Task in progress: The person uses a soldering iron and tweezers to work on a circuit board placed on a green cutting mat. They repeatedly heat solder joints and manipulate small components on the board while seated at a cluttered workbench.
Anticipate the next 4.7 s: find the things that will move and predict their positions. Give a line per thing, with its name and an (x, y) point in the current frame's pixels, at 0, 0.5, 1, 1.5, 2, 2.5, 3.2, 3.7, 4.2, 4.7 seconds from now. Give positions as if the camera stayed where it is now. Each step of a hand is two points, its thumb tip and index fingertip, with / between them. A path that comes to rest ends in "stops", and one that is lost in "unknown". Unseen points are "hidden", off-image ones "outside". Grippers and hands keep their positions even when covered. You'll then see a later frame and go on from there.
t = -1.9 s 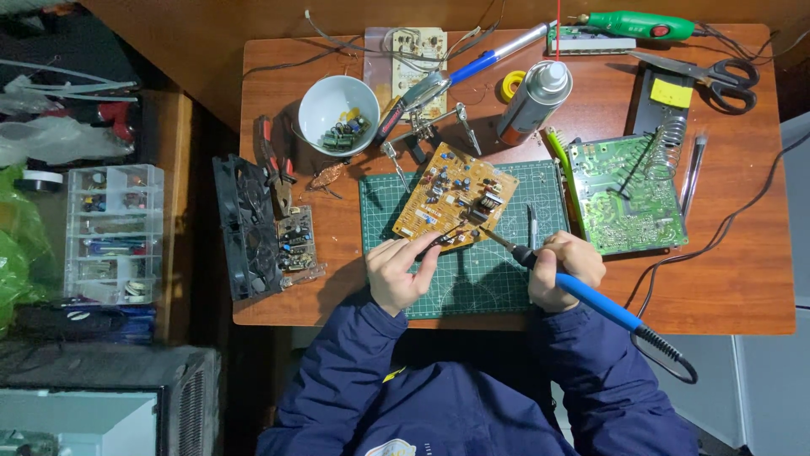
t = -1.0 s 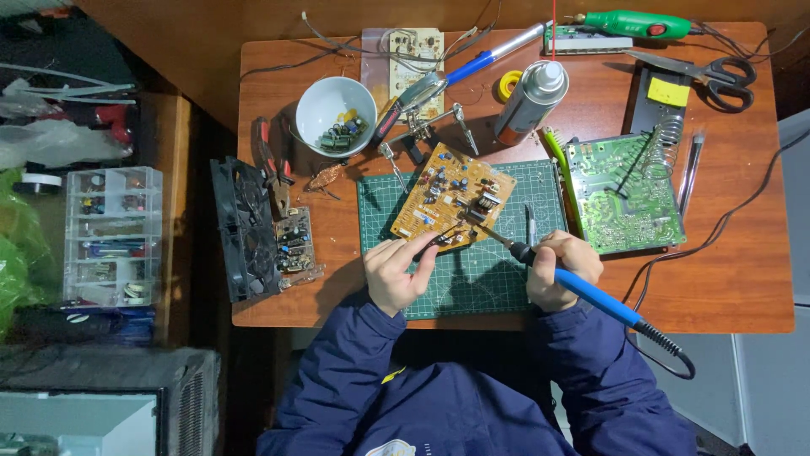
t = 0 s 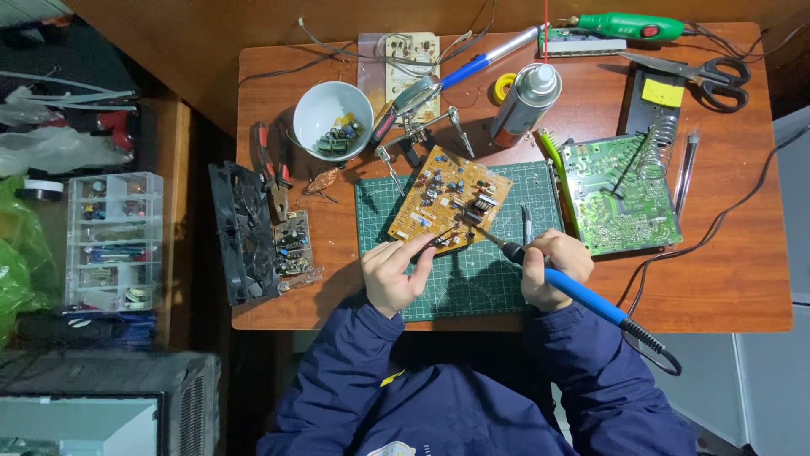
blue soldering iron: (563, 284) (576, 286) (599, 274) (599, 273) (599, 273) (626, 267) (601, 276) (596, 273) stops
black tweezers: (429, 246) hidden hidden hidden hidden hidden (431, 261) (441, 277) stops
left hand: (432, 247)/(433, 237) (426, 244)/(432, 229) (425, 244)/(441, 233) (440, 244)/(435, 233) (418, 235)/(418, 231) (413, 262)/(431, 237) (413, 274)/(433, 260) (424, 280)/(435, 272) (437, 270)/(438, 266) (435, 273)/(434, 268)
right hand: (530, 246)/(525, 254) (547, 254)/(536, 258) (580, 249)/(563, 253) (584, 245)/(564, 250) (582, 246)/(563, 251) (623, 240)/(598, 242) (590, 249)/(573, 250) (582, 244)/(566, 248) stops

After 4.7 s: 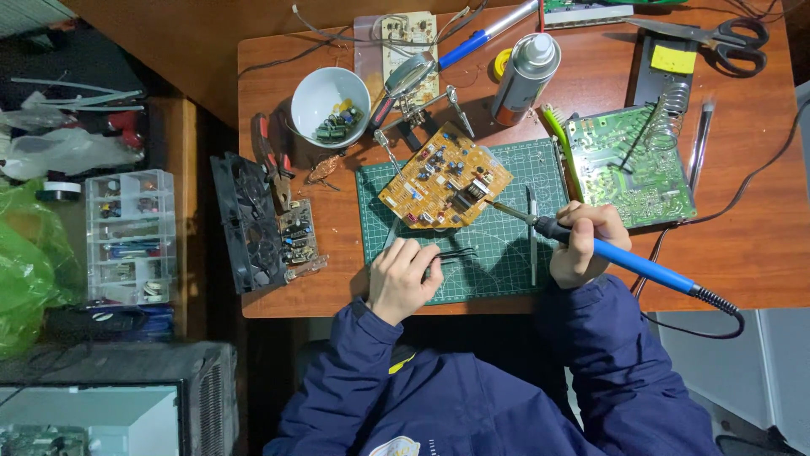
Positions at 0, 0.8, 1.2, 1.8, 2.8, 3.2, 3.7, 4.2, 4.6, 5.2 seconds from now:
black tweezers: (442, 256) (443, 254) (442, 253) hidden (454, 226) stops
left hand: (438, 257)/(437, 252) (434, 254)/(443, 254) (430, 254)/(441, 254) (434, 250)/(437, 242) (442, 237)/(445, 227) stops

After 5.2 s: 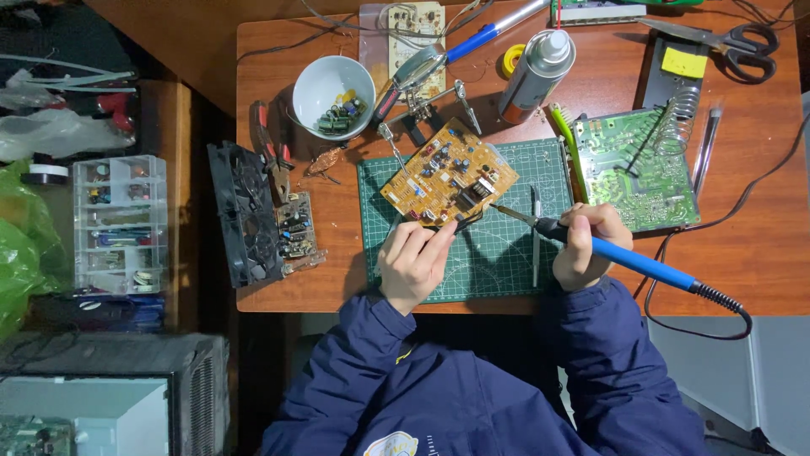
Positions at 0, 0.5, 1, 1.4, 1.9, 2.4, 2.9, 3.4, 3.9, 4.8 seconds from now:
left hand: (448, 234)/(454, 224) (446, 234)/(450, 224) (447, 234)/(452, 225) (447, 234)/(452, 225) (448, 232)/(452, 223) (445, 233)/(449, 222) (440, 217)/(446, 212) (444, 215)/(447, 211) (444, 216)/(449, 213) (440, 222)/(448, 216)

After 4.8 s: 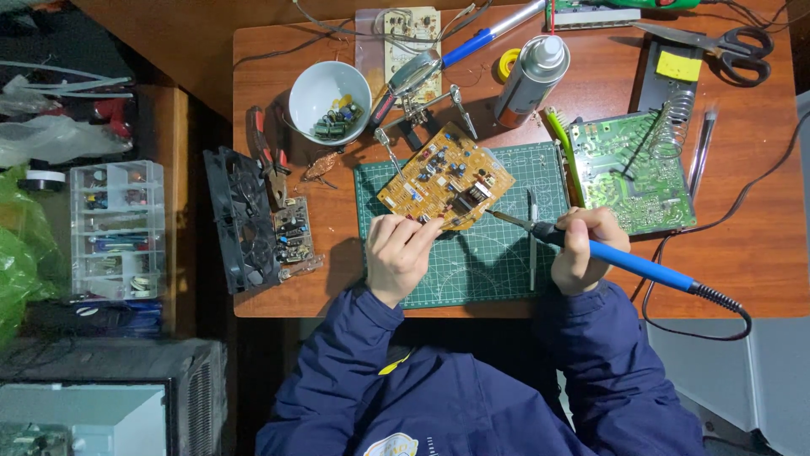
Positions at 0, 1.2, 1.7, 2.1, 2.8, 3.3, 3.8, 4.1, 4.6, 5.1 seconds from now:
right hand: (576, 216)/(564, 228) (552, 221)/(542, 233) (551, 221)/(543, 233) (551, 221)/(543, 233) (560, 222)/(549, 234) (555, 218)/(546, 232) (558, 219)/(547, 229) (560, 219)/(547, 230) (556, 217)/(544, 228) (554, 215)/(544, 228)

